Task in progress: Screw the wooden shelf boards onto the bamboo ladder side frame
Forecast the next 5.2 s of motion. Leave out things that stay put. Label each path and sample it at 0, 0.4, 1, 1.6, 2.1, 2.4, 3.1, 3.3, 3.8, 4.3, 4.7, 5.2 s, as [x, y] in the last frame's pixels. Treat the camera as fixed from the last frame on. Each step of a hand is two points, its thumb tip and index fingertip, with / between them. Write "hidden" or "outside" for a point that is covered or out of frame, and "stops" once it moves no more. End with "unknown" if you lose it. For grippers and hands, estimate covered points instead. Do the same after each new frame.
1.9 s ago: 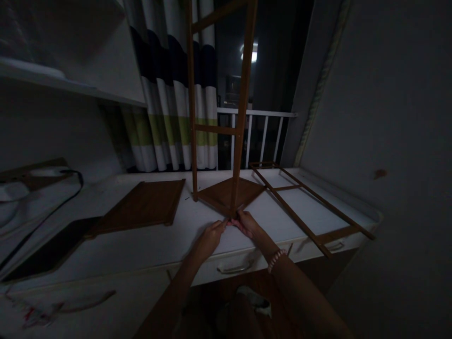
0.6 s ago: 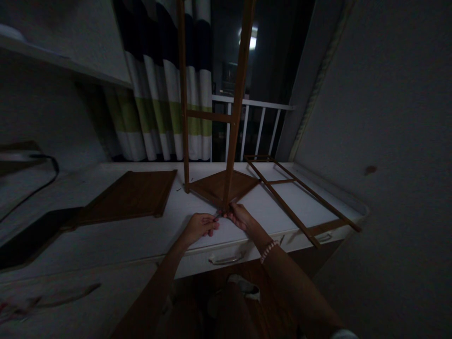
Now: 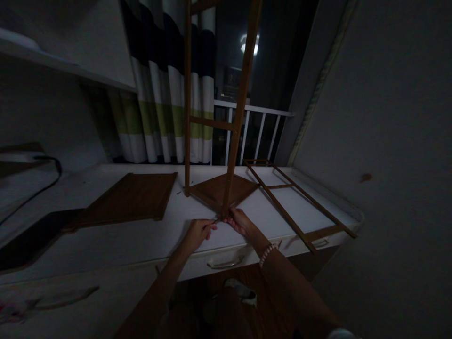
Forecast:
left hand: [215, 225]/[217, 231] [216, 226]/[221, 225] [214, 224]/[221, 220] [213, 223]/[214, 226] [209, 230]/[222, 223] [219, 232]/[226, 224] [217, 225]/[217, 231] [217, 222]/[218, 230] [218, 221]/[216, 219] [222, 221]/[222, 226] stops

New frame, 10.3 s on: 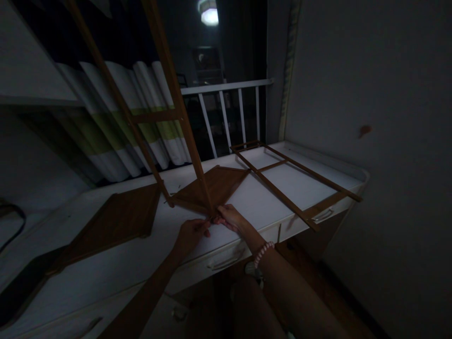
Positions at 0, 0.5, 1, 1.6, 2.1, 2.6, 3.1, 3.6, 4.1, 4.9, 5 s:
left hand: [210, 223]/[210, 234] [207, 224]/[208, 227] [209, 224]/[210, 227] [212, 219]/[212, 228] [208, 226]/[210, 229] [208, 224]/[208, 228] [207, 225]/[208, 234] [204, 226]/[206, 231] [201, 232]/[204, 232] [202, 228]/[206, 231] [202, 227]/[205, 230]

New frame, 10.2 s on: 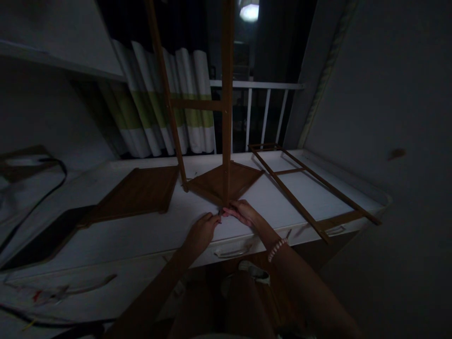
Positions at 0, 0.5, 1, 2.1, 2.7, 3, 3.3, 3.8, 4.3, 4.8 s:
small metal hex key: [220, 214] [213, 225] [204, 233] [208, 219] [211, 218] [211, 218] [211, 219] [209, 219] [212, 221] [213, 220]
left hand: [217, 223]/[223, 224] [204, 226]/[208, 226] [193, 231]/[202, 228] [207, 225]/[205, 228] [211, 224]/[209, 228] [211, 224]/[209, 227] [211, 222]/[209, 226] [212, 222]/[211, 229] [215, 224]/[214, 231] [213, 226]/[211, 235]

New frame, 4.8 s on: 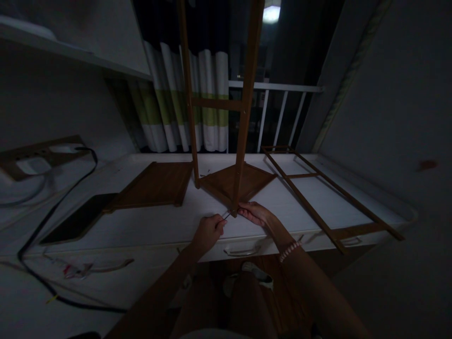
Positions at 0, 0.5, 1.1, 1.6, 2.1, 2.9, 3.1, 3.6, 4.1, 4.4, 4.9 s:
left hand: [226, 222]/[224, 231] [218, 221]/[221, 224] [224, 216]/[224, 208] [224, 213]/[223, 214] [226, 214]/[228, 215] [228, 223]/[233, 222] [227, 224]/[233, 213] [227, 225]/[229, 226] stops

